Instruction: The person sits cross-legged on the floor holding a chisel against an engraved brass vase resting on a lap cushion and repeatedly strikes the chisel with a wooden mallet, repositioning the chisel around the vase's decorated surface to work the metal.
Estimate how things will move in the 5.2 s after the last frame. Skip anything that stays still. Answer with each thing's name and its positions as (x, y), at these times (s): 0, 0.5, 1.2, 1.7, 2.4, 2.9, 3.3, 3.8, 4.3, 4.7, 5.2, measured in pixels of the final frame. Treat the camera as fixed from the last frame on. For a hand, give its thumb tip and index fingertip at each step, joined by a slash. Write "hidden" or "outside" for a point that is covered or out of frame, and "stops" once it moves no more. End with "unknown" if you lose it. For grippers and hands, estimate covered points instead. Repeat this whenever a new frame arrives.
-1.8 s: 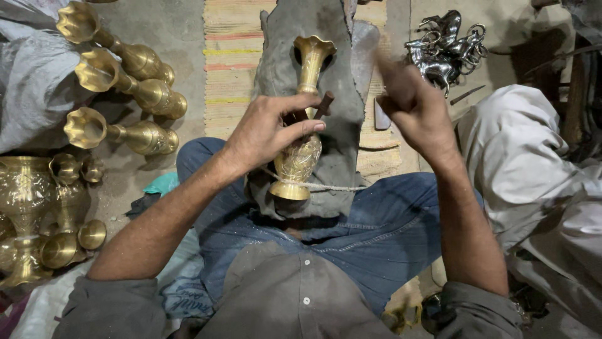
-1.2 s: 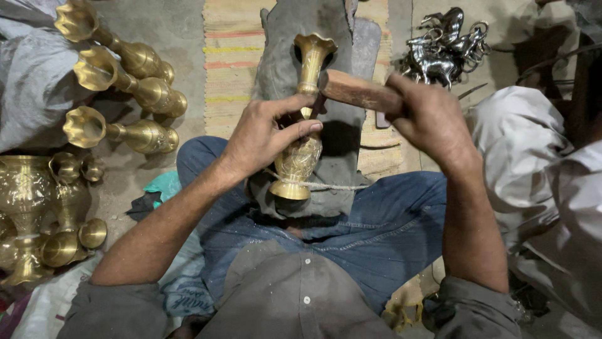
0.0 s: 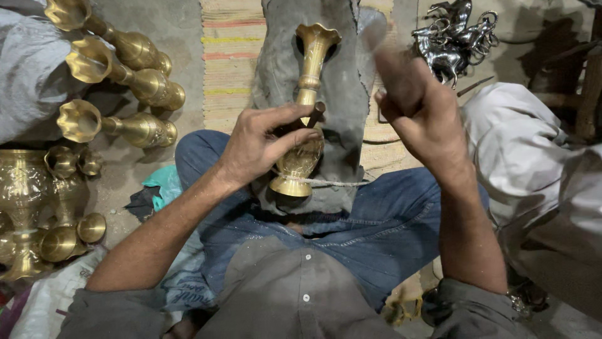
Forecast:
small metal chisel: (314, 117) (312, 121) (305, 122) (302, 120) (280, 131) (275, 141) (275, 142) (280, 158) (284, 162) (295, 157) (309, 152)
wooden mallet stick: (397, 72) (368, 87) (369, 102) (373, 87) (337, 67) (379, 87) (353, 103) (394, 104) (390, 121) (394, 135) (391, 125)
left hand: (309, 138)/(313, 112) (306, 141)/(311, 117) (305, 139)/(304, 112) (305, 136)/(302, 109) (289, 141)/(282, 121) (290, 149)/(282, 129) (293, 153)/(283, 136) (302, 151)/(286, 141) (305, 154)/(288, 145) (300, 156)/(288, 150) (321, 158)/(312, 138)
right hand: (386, 109)/(398, 89) (383, 114)/(388, 93) (388, 105)/(392, 91) (380, 97)/(387, 71) (361, 78)/(366, 65) (365, 86)/(359, 67) (366, 94)/(356, 81) (374, 98)/(374, 85) (377, 117)/(377, 98) (384, 130)/(378, 115) (398, 122)/(410, 110)

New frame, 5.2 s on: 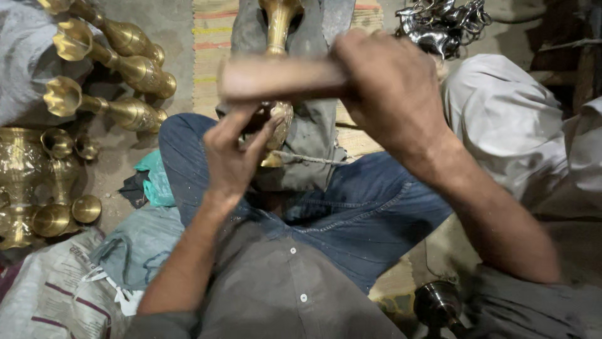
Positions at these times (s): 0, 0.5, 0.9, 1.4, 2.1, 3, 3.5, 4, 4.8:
engraved brass vase: (275, 104) (275, 104) (275, 104) (275, 104) (275, 104) (265, 85) (264, 88) (259, 85) (259, 85)
small metal chisel: (261, 115) (279, 105) (274, 118) (272, 122) (278, 134) (225, 52) (201, 60) (219, 112) (227, 124)
wooden mallet stick: (329, 77) (351, 76) (342, 94) (347, 79) (366, 97) (292, 105) (304, 112) (288, 64) (306, 55)
left hand: (274, 122)/(262, 100) (278, 122)/(274, 96) (278, 127)/(272, 103) (282, 132)/(268, 117) (283, 143)/(275, 128) (237, 54)/(235, 46) (214, 62)/(212, 54) (234, 117)/(223, 105) (240, 122)/(227, 106)
right hand: (339, 76)/(345, 59) (365, 98)/(369, 77) (356, 96)/(361, 78) (353, 100)/(362, 79) (354, 106)/(364, 88) (265, 127)/(289, 95) (283, 132)/(307, 103) (302, 89)/(295, 50) (297, 54)/(289, 39)

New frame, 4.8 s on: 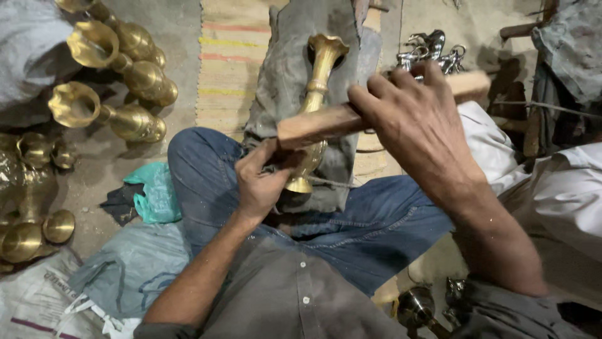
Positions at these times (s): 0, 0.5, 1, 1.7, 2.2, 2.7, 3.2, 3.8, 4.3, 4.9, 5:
small metal chisel: (284, 156) (319, 94) (337, 106) (338, 118) (334, 115) (327, 108) (319, 105) (275, 102) (272, 110) (284, 109) (284, 109)
wooden mallet stick: (381, 110) (366, 69) (394, 113) (391, 132) (390, 120) (405, 112) (408, 72) (350, 59) (327, 28) (343, 31) (349, 34)
left hand: (296, 155)/(287, 140) (320, 117)/(320, 95) (331, 120)/(347, 106) (328, 131)/(347, 117) (322, 129)/(340, 115) (318, 124)/(332, 111) (312, 120)/(323, 101) (285, 106)/(280, 98) (287, 110)/(278, 110) (294, 110)/(286, 110) (295, 109)/(286, 103)
right hand: (370, 107)/(368, 95) (374, 83)/(383, 62) (382, 120)/(395, 109) (391, 132)/(403, 128) (394, 127)/(403, 118) (395, 124)/(404, 108) (375, 106)/(388, 93) (352, 71)/(357, 48) (318, 30)/(323, 19) (326, 40)/(327, 29) (330, 36)/(332, 27)

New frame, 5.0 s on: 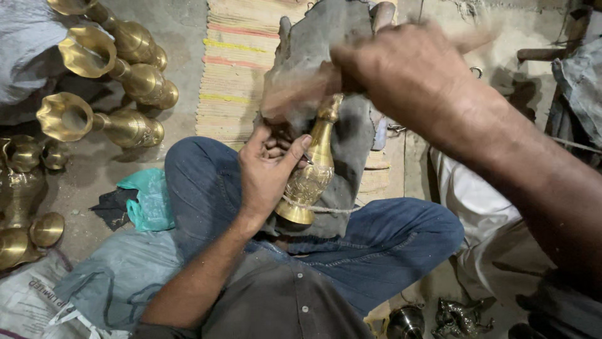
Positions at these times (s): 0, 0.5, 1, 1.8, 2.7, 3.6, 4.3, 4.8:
small metal chisel: (293, 139) (304, 137) (311, 134) (324, 138) (330, 151) (244, 127) (284, 164) (279, 161)
wooden mallet stick: (372, 71) (398, 76) (385, 74) (411, 100) (425, 114) (394, 138) (352, 185) (351, 186)
left hand: (304, 141)/(295, 132) (316, 140)/(306, 136) (323, 145)/(310, 142) (334, 147)/(320, 139) (342, 162)/(330, 140) (262, 136)/(263, 126) (287, 171)/(283, 158) (288, 167)/(284, 160)
right hand: (350, 71)/(353, 61) (375, 78)/(379, 68) (382, 88)/(383, 69) (398, 103)/(400, 87) (407, 118)/(414, 98) (372, 162)/(387, 142) (330, 182)/(336, 173) (333, 184)/(337, 174)

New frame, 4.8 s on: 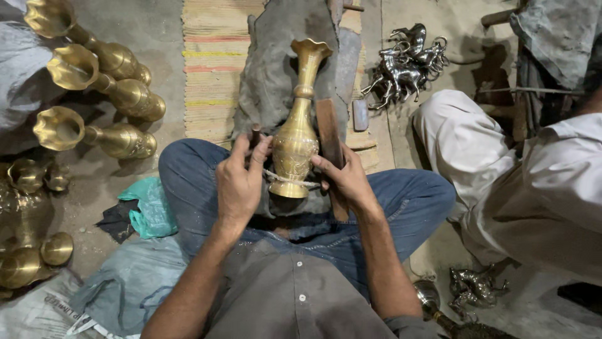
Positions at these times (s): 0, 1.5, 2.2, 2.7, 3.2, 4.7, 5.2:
small metal chisel: (256, 138) (250, 141) (249, 145) (249, 136) (249, 136) (282, 116) (313, 125)
wooden mallet stick: (332, 158) (336, 166) (336, 165) (332, 166) (337, 156) (348, 160) (358, 139)
left hand: (263, 141)/(260, 138) (261, 142)/(259, 135) (260, 146)/(258, 136) (259, 138)/(255, 130) (261, 139)/(259, 135) (292, 134)/(293, 115) (308, 144)/(312, 123)
right hand: (313, 157)/(317, 150) (318, 165)/(322, 141) (319, 166)/(323, 143) (314, 165)/(318, 142) (314, 168)/(323, 144) (327, 165)/(337, 151) (350, 165)/(364, 136)

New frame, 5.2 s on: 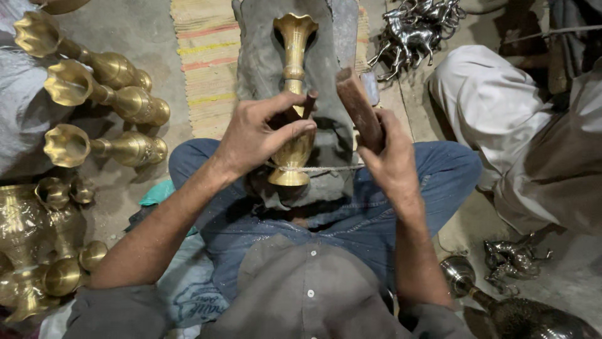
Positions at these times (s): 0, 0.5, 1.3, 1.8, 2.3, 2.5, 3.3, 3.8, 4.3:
small metal chisel: (308, 106) (313, 115) (314, 114) (316, 113) (317, 113) (318, 112) (316, 114) (320, 111) (322, 110)
wooden mallet stick: (362, 115) (363, 98) (400, 90) (402, 81) (400, 80) (414, 73) (367, 105) (376, 102) (410, 104)
left hand: (305, 128)/(307, 105) (307, 137)/(308, 114) (311, 134)/(314, 110) (310, 131)/(314, 106) (310, 131)/(316, 106) (310, 132)/(317, 106) (314, 131)/(322, 105) stops
right hand: (357, 145)/(369, 111) (378, 116)/(382, 90) (386, 100)/(399, 80) (388, 105)/(389, 92) (378, 104)/(390, 92) (384, 112)/(389, 91) (388, 120)/(389, 102) (382, 114)/(390, 101) (388, 126)/(386, 94)

